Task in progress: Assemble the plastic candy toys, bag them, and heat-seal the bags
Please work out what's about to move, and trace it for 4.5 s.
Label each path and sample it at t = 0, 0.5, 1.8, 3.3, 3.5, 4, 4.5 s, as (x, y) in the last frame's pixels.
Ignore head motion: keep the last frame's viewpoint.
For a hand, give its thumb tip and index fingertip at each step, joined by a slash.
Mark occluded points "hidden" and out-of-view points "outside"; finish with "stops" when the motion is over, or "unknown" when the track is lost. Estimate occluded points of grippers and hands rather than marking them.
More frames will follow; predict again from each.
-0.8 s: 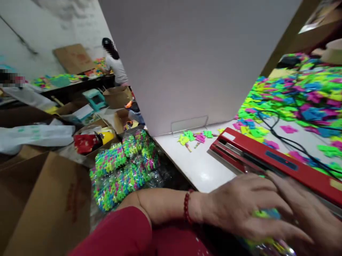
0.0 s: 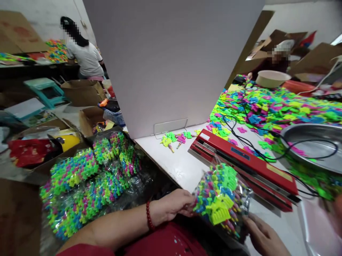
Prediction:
clear bag of neon candy toys: (222, 199) (166, 149) (164, 142) stops
clear bag of neon candy toys: hidden hidden (127, 173) (260, 222) (246, 224) (230, 205) (235, 200)
left hand: (200, 204)/(194, 207) (141, 163)/(147, 165) (121, 154)/(122, 156) (249, 163)/(239, 167) (236, 160)/(227, 164) (216, 156)/(217, 161) (221, 162)/(218, 163)
right hand: (239, 213)/(236, 217) (170, 166)/(173, 168) (140, 216)/(146, 181) (302, 201)/(283, 198) (280, 192)/(268, 193) (262, 184)/(256, 188) (263, 187)/(256, 191)

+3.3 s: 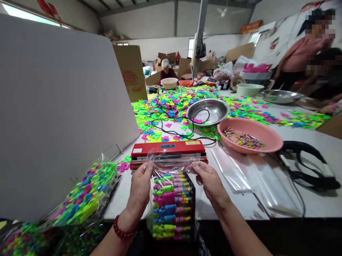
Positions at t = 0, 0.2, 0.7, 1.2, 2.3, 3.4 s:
clear bag of neon candy toys: (173, 206) (176, 212) (175, 199) (175, 192) (175, 190) (124, 192)
left hand: (156, 161)/(157, 166) (155, 161)/(155, 167) (153, 162)/(155, 166) (156, 167)/(154, 169) (153, 155)/(151, 156) (146, 126)/(147, 131)
right hand: (191, 163)/(190, 167) (190, 162)/(189, 166) (189, 160)/(188, 165) (188, 163)/(189, 167) (177, 160)/(181, 159) (174, 149)/(172, 137)

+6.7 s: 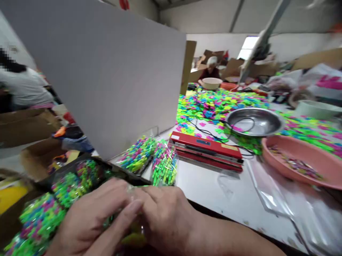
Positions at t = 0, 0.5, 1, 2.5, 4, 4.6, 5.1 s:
clear bag of neon candy toys: (131, 231) (236, 210) (225, 206) (203, 188) (206, 175) (206, 176) (209, 176)
right hand: (134, 215)/(132, 206) (254, 188)/(253, 198) (250, 178)/(246, 180) (225, 162)/(226, 167) (215, 150)/(215, 153) (210, 156)/(212, 157) (210, 155)/(212, 156)

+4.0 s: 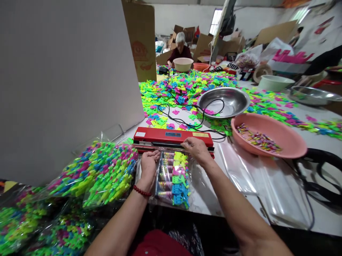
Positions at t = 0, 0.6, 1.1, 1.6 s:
left hand: (158, 156)/(153, 154) (153, 145)/(153, 146) (169, 130)/(165, 131) (197, 97)/(194, 103)
right hand: (183, 145)/(185, 147) (179, 151)/(182, 151) (180, 150)/(182, 151) (190, 137)/(198, 126)

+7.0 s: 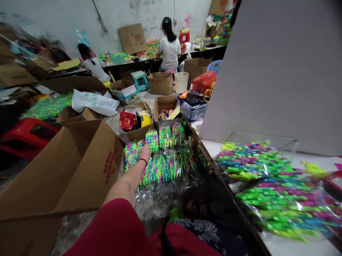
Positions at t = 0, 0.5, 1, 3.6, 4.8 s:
clear bag of neon candy toys: (150, 142) (136, 161) hidden outside outside
left hand: (152, 147)/(150, 146) (143, 137)/(147, 139) unknown

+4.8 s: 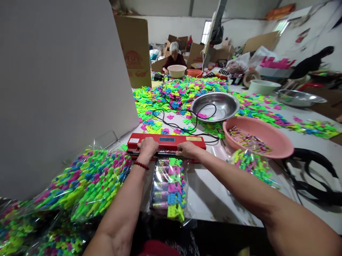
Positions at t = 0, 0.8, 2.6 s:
right hand: (177, 155)/(179, 154) (209, 185)/(202, 178) unknown

